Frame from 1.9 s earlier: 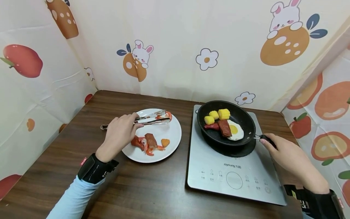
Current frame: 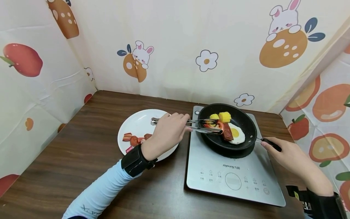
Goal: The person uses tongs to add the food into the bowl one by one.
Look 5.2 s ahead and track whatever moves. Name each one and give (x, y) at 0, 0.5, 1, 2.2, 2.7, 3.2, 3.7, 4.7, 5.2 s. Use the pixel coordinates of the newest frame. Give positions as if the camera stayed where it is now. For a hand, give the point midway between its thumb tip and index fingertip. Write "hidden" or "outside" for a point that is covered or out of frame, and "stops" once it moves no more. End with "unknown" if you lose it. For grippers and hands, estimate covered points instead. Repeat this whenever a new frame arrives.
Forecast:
metal tongs: (191, 125) (192, 125) (189, 125) (139, 137) (127, 143) (129, 144) (123, 138) (121, 130) (132, 123)
red-orange shrimp: (218, 126) (216, 134) stops
brown meat slice: (148, 136) (148, 136) (148, 136) (148, 136) (148, 136) (148, 136) (143, 135) (145, 129) (157, 123)
left hand: (189, 127) (191, 128) (188, 126) (137, 139) (129, 145) (131, 145) (120, 140) (120, 133) (132, 126)

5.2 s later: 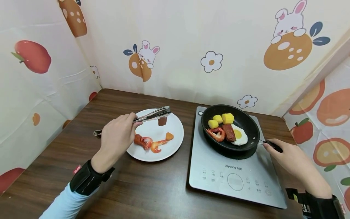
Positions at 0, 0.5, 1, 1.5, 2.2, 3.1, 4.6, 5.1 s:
metal tongs: (137, 120) (168, 113) (188, 120) (195, 126) (196, 124) (180, 124) (143, 134) (145, 134)
brown meat slice: (162, 120) (180, 123) (196, 126) (213, 128) stops
left hand: (136, 124) (168, 117) (187, 121) (194, 127) (194, 124) (179, 126) (143, 137) (144, 138)

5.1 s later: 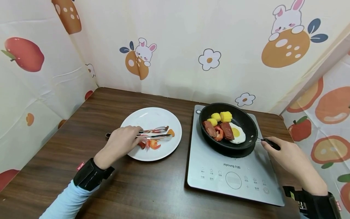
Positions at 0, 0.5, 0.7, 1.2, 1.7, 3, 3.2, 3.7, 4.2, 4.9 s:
metal tongs: (143, 134) (145, 134) (145, 133) (151, 126) (171, 121) (195, 127) (195, 128) (191, 126) (167, 124) (142, 132)
golden nugget: (171, 133) (169, 131) (169, 129) (177, 121) (199, 116) (219, 139) stops
left hand: (142, 138) (145, 138) (144, 137) (151, 131) (170, 125) (193, 130) (193, 130) (190, 128) (166, 128) (141, 136)

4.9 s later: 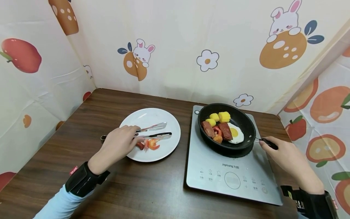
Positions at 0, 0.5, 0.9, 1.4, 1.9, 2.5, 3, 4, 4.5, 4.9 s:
metal tongs: (141, 133) (135, 137) (133, 141) (132, 140) (133, 136) (142, 128) (159, 121) (195, 118) stops
orange shrimp: (154, 144) (154, 144) (154, 144) (154, 145) (156, 141) (165, 132) (183, 127) (213, 128) (214, 131) (214, 131)
left hand: (140, 137) (134, 141) (133, 144) (132, 144) (132, 141) (140, 133) (159, 126) (195, 120) stops

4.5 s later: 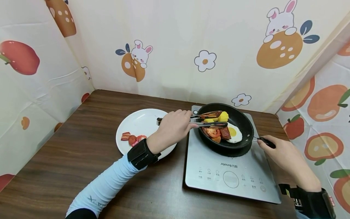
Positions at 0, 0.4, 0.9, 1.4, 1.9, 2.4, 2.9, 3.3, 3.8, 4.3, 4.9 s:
metal tongs: (195, 120) (194, 120) (186, 117) (160, 116) (130, 126) (117, 142) (120, 141) (120, 140) (119, 139) (123, 138) (124, 134)
left hand: (193, 124) (193, 122) (185, 120) (159, 119) (130, 129) (117, 144) (121, 145) (119, 144) (119, 143) (123, 142) (124, 138)

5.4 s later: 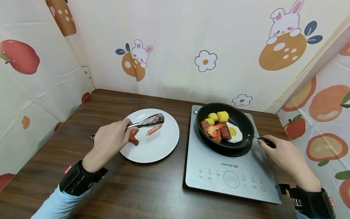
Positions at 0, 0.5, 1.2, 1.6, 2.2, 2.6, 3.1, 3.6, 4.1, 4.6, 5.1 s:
metal tongs: (132, 127) (149, 116) (185, 107) (188, 107) (188, 110) (191, 112) (188, 112) (171, 115) (135, 120) (113, 130) (114, 132)
pink shrimp: (154, 130) (171, 119) (205, 112) (205, 113) stops
left hand: (132, 131) (150, 120) (186, 110) (188, 110) (188, 112) (190, 113) (186, 114) (170, 118) (135, 124) (111, 134) (112, 136)

